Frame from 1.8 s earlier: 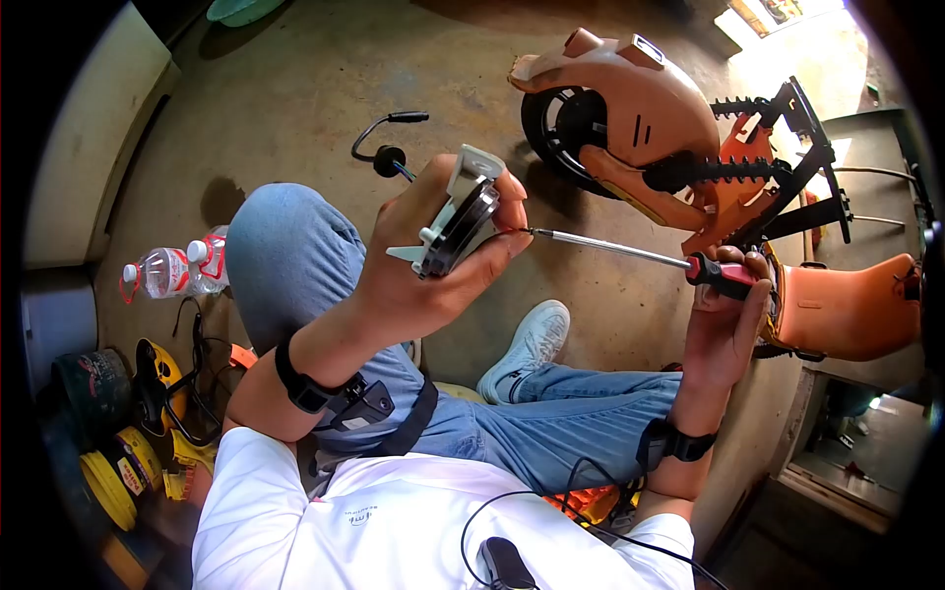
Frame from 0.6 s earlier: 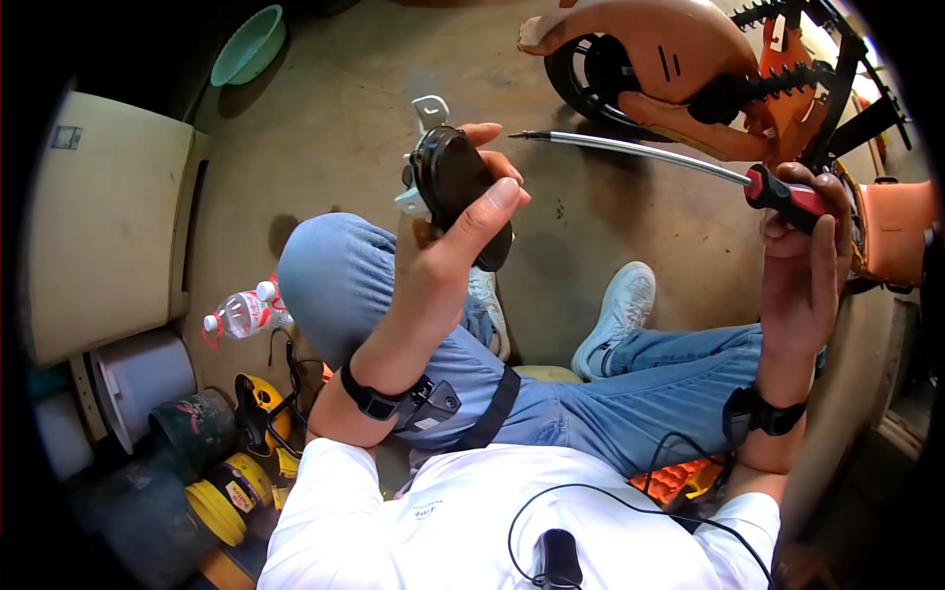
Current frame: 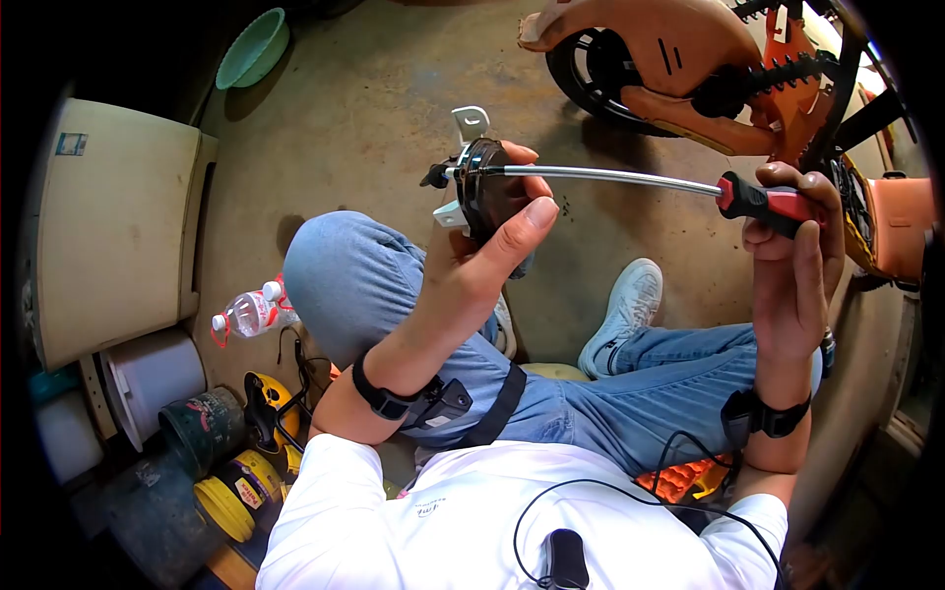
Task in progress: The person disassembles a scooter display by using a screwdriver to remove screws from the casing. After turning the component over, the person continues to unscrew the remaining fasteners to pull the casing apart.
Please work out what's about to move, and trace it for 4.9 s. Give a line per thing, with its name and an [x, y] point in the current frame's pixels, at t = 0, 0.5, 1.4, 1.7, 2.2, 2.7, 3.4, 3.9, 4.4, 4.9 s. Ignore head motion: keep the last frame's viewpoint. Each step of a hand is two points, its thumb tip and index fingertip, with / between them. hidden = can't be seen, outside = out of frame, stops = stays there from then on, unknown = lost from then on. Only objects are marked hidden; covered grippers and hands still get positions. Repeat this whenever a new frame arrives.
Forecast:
black oval scooter display with metal bracket: [490, 198] [479, 193] [478, 217] [484, 228] [486, 233] [467, 213] [489, 203] [479, 198] [488, 164] [493, 180]
screwdriver with red and black handle: [694, 187] [689, 191] [701, 208] [696, 221] [695, 227] [675, 215] [660, 189] [661, 191] [617, 189] [614, 208]
left hand: [542, 205]/[530, 153] [544, 197]/[518, 152] [427, 161]/[483, 165] [441, 165]/[492, 167] [457, 168]/[500, 190] [428, 151]/[478, 153] [454, 149]/[509, 155] [418, 146]/[510, 152] [442, 123]/[505, 137] [448, 145]/[504, 172]
right hand: [818, 227]/[802, 164] [815, 228]/[790, 164] [761, 246]/[755, 165] [768, 213]/[746, 191] [774, 217]/[747, 194] [749, 226]/[737, 186] [761, 195]/[738, 172] [779, 186]/[738, 151] [709, 141]/[697, 137] [691, 167]/[686, 149]

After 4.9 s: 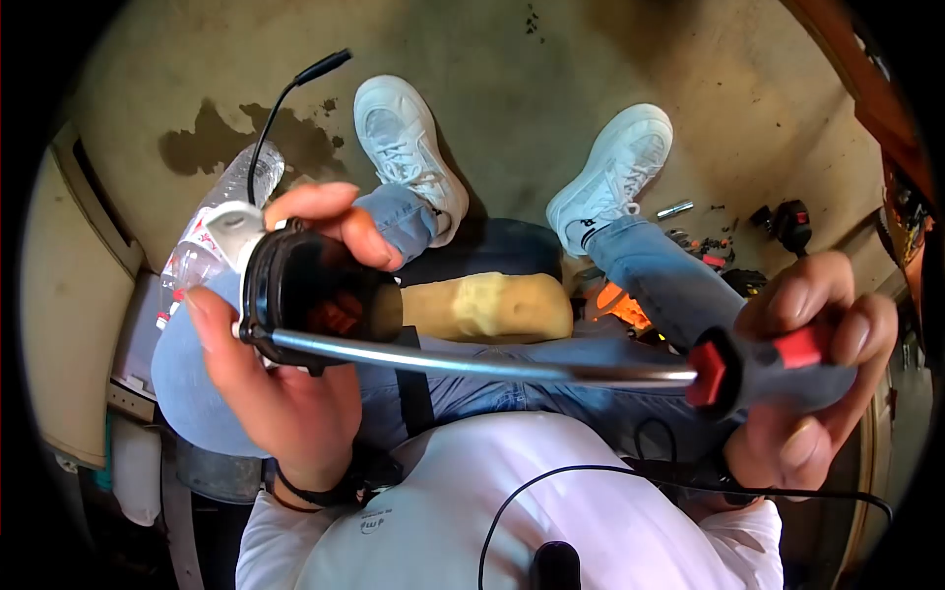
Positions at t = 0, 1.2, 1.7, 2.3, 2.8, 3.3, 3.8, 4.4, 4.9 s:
black oval scooter display with metal bracket: [310, 295] [331, 580] [309, 573] [312, 552] [333, 554] [323, 543] [237, 544] [241, 526] [236, 517]
screwdriver with red and black handle: [605, 376] outside outside outside outside outside [760, 351] [601, 95] [609, 110]
left hand: [178, 293]/[337, 187] outside outside outside/[308, 561] outside/[329, 562] outside/[335, 569] unknown
right hand: [767, 490]/[846, 336] outside outside/[775, 582] outside/[792, 572] outside/[770, 571] outside/[742, 564] [791, 425]/[832, 366] [622, 108]/[642, 79] [638, 128]/[660, 94]

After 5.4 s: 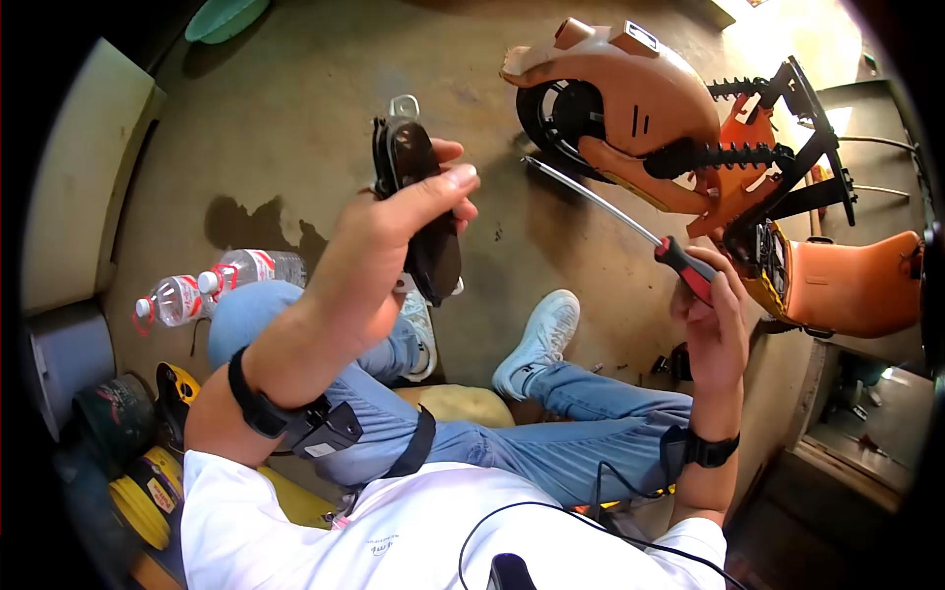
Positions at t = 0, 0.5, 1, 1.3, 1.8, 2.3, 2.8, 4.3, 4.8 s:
black oval scooter display with metal bracket: [419, 206] [434, 209] [444, 204] [435, 190] [435, 181] [461, 198] [479, 220] [470, 214] [471, 216]
screwdriver with red and black handle: [647, 236] [640, 252] [642, 261] [644, 268] [645, 267] [681, 253] [631, 282] [607, 275] [605, 276]
left hand: [458, 168]/[457, 151] [480, 180]/[484, 149] [490, 181]/[494, 146] [497, 196]/[489, 138] [497, 205]/[491, 145] [523, 222]/[495, 144] [526, 248]/[505, 166] [504, 244]/[495, 174] [502, 248]/[496, 177]
right hand: [721, 270]/[686, 249] [730, 286]/[687, 257] [731, 291]/[687, 264] [735, 298]/[691, 267] [721, 321]/[716, 270] [761, 296]/[725, 264] [739, 312]/[705, 275] [729, 287]/[700, 248] [725, 277]/[683, 256]

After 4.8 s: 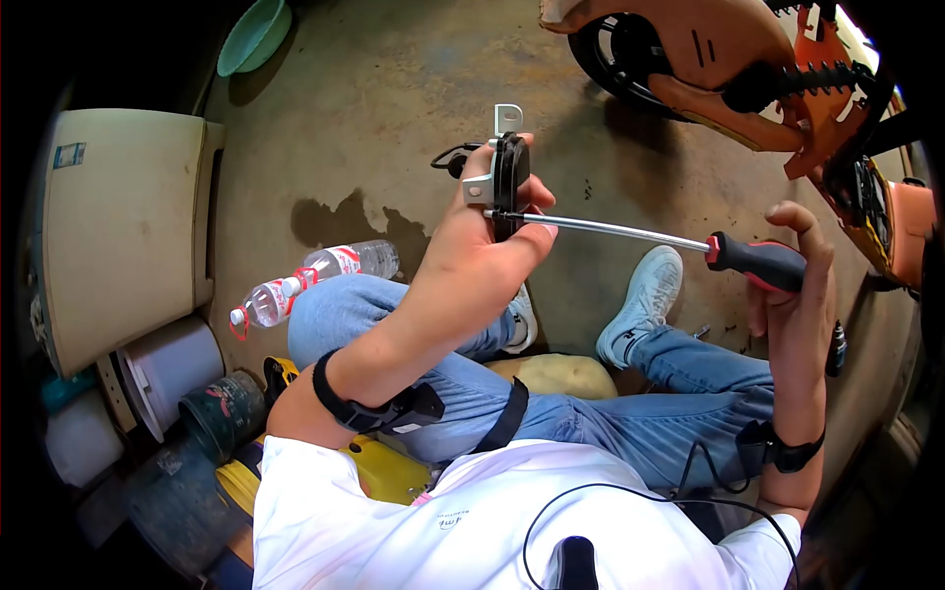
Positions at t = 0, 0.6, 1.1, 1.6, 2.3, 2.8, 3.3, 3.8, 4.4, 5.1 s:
black oval scooter display with metal bracket: [508, 192] [506, 189] [512, 193] [507, 193] [513, 196] [514, 200] [515, 204] [518, 208] [521, 220] [483, 189]
screwdriver with red and black handle: [679, 242] [678, 238] [678, 242] [673, 238] [677, 247] [678, 242] [679, 241] [679, 250] [682, 246] [666, 207]
right hand: [821, 241]/[773, 209] [798, 258]/[778, 208] [799, 248]/[767, 214] [791, 250]/[765, 203] [813, 249]/[766, 217] [793, 257]/[771, 200] [785, 266]/[771, 216] [790, 276]/[762, 237] [793, 279]/[754, 245] [686, 199]/[694, 181]

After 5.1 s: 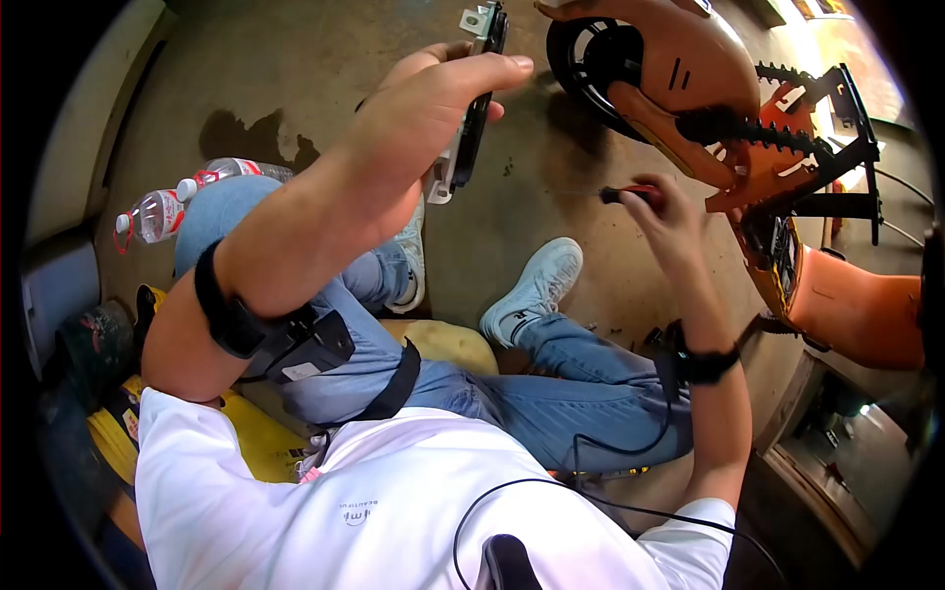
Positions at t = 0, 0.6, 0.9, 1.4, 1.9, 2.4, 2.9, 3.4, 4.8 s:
black oval scooter display with metal bracket: [472, 103] [457, 102] [454, 100] [453, 93] [435, 74] [460, 70] [483, 70] [483, 53] [542, 127]
screwdriver with red and black handle: [604, 195] [543, 181] [540, 181] [544, 173] [671, 155] [696, 201] [695, 204] [696, 212] [706, 235]
left hand: [519, 62]/[516, 80] [497, 34]/[496, 63] [489, 31]/[494, 59] [494, 34]/[502, 58] [492, 30]/[485, 36] [516, 42]/[517, 32] [545, 59]/[536, 38] [547, 89]/[536, 40] [538, 148]/[580, 83]
right hand: [627, 192]/[636, 180] [553, 183]/[566, 174] [550, 182]/[561, 175] [561, 174]/[571, 167] [745, 203]/[724, 177] [783, 266]/[759, 215] [781, 272]/[760, 221] [785, 272]/[758, 226] [800, 271]/[787, 226]

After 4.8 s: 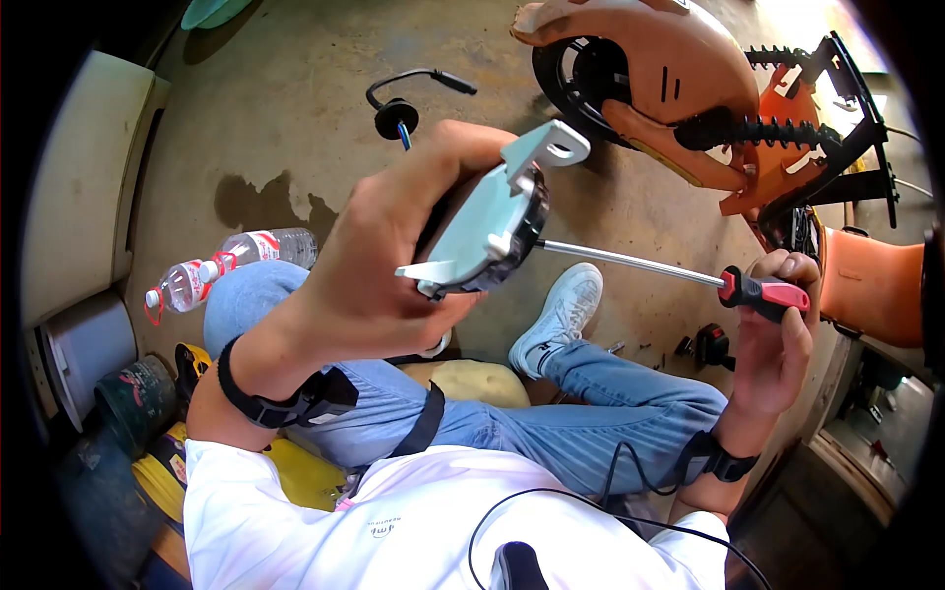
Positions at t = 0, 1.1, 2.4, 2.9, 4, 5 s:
black oval scooter display with metal bracket: [487, 229] [467, 185] [460, 176] [453, 182] [458, 190] [461, 190]
screwdriver with red and black handle: [697, 277] [672, 280] [628, 278] stops
left hand: [491, 243]/[515, 176] [454, 126]/[509, 137] [424, 103]/[520, 155] [422, 102]/[505, 154] [437, 110]/[505, 160] [440, 108]/[503, 157]
right hand: [798, 310]/[787, 252] [793, 307]/[762, 259] [762, 283]/[725, 243] [746, 305]/[728, 238] [743, 300]/[717, 237] [744, 295]/[722, 244]

